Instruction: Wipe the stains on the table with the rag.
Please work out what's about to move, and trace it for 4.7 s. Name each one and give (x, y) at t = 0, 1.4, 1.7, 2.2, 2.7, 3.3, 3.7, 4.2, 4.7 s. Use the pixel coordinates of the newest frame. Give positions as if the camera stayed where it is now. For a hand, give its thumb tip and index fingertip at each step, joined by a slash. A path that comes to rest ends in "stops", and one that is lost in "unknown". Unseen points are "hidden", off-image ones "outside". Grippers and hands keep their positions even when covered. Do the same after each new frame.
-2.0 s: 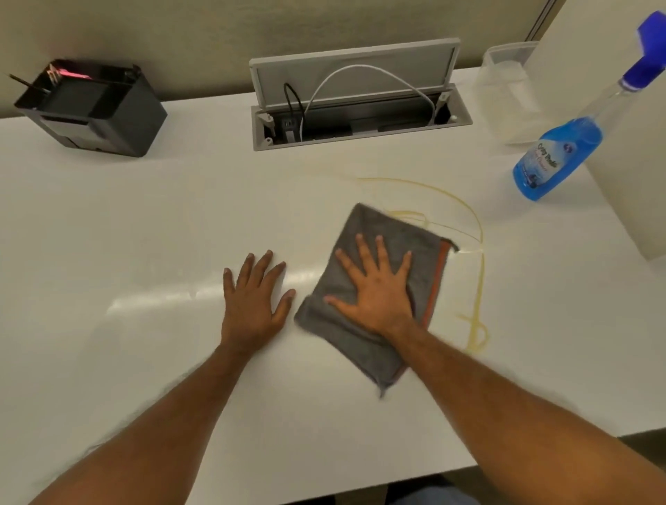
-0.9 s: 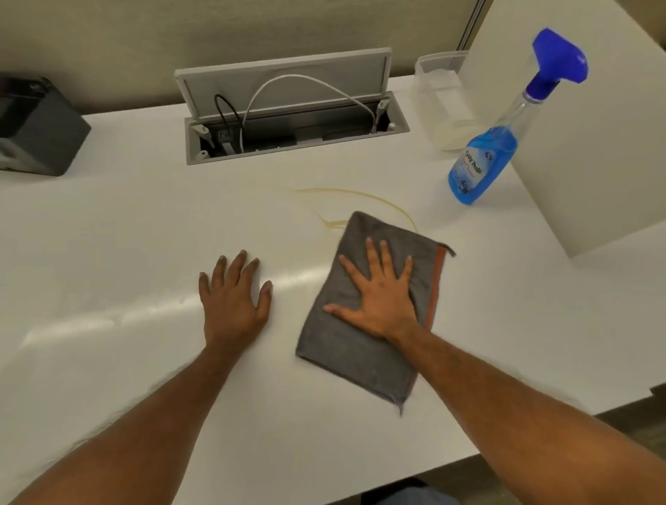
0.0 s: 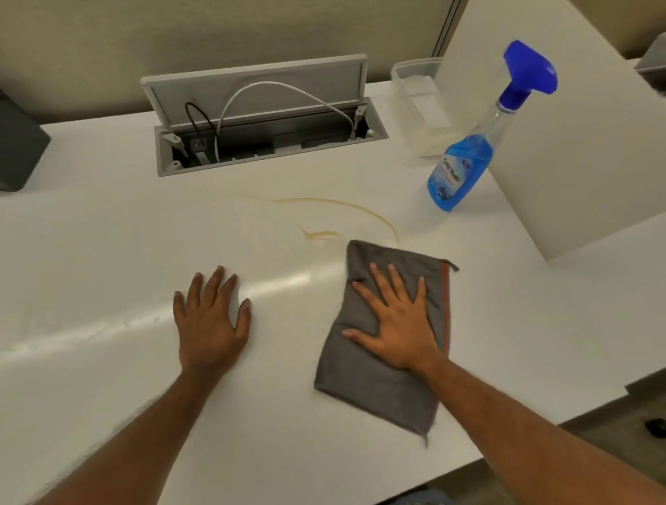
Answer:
gray rag with orange trim: (387, 333) (342, 246) (271, 232) (293, 234) (310, 299) (243, 270) (359, 289) (283, 237) (359, 253)
left hand: (244, 302)/(232, 280) (197, 273)/(180, 252) (195, 272)/(179, 251) (176, 277)/(163, 256) (163, 285)/(153, 264) stops
right hand: (347, 327)/(357, 278) (303, 239)/(317, 196) (231, 242)/(241, 199) (250, 227)/(268, 186) (274, 292)/(287, 253) (199, 292)/(206, 244) (321, 275)/(341, 232) (242, 245)/(254, 207) (329, 207)/(385, 191)

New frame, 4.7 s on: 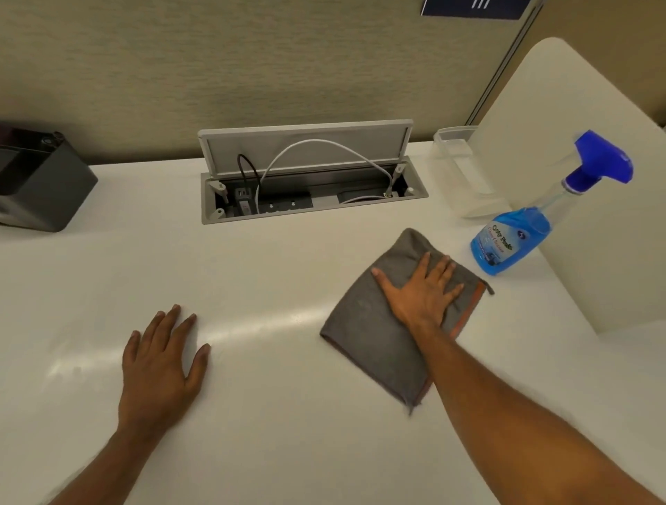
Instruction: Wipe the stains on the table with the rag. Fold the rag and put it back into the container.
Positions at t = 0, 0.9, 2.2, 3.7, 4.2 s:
gray rag with orange trim: (404, 315) (317, 349) (336, 316) (438, 357) (431, 288)
left hand: (203, 348)/(192, 322) (265, 341)/(253, 335) (268, 312)/(237, 288) (402, 340)/(389, 330) (402, 290)/(383, 250)
right hand: (377, 268)/(430, 252) (315, 319)/(332, 288) (401, 302)/(402, 275) (489, 344)/(480, 325) (475, 279)/(476, 264)

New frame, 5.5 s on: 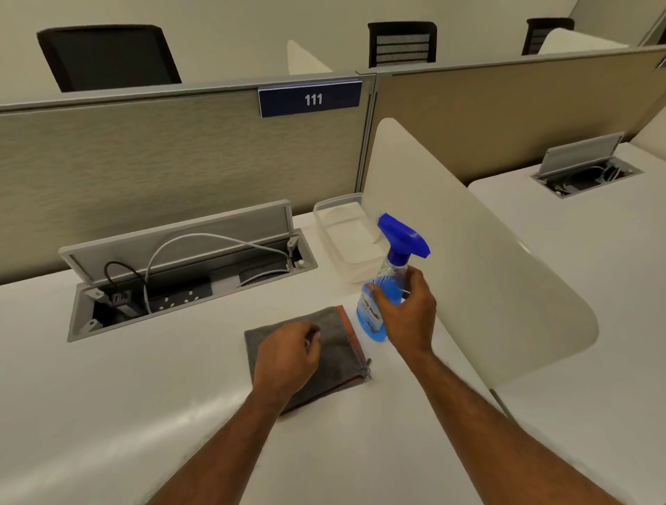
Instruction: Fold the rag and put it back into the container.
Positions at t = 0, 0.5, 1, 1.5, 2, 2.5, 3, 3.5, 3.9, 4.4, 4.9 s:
gray rag with orange trim: (309, 357) (309, 357) (309, 357) (309, 357) (309, 357) (305, 356) (309, 359) (307, 335) (346, 260) (359, 237) (363, 245)
blue spray bottle: (387, 289) (402, 226) (360, 189) (351, 198) stops
left hand: (319, 331)/(316, 328) (309, 321)/(307, 315) (294, 319)/(292, 309) (287, 315)/(285, 302) (280, 313)/(277, 300) (289, 363)/(262, 326) (284, 361)/(249, 315) (264, 316)/(264, 311) (320, 259)/(292, 242) (341, 235)/(335, 215) (350, 241)/(343, 225)
right hand: (372, 285)/(393, 276) (396, 210)/(415, 194) (346, 167)/(356, 156) (344, 180)/(356, 168) (353, 194)/(378, 179) (326, 324)/(348, 297) (324, 350)/(342, 331) (347, 328)/(350, 313) (384, 250)/(390, 235) (385, 223)/(383, 210) (371, 232)/(373, 221)

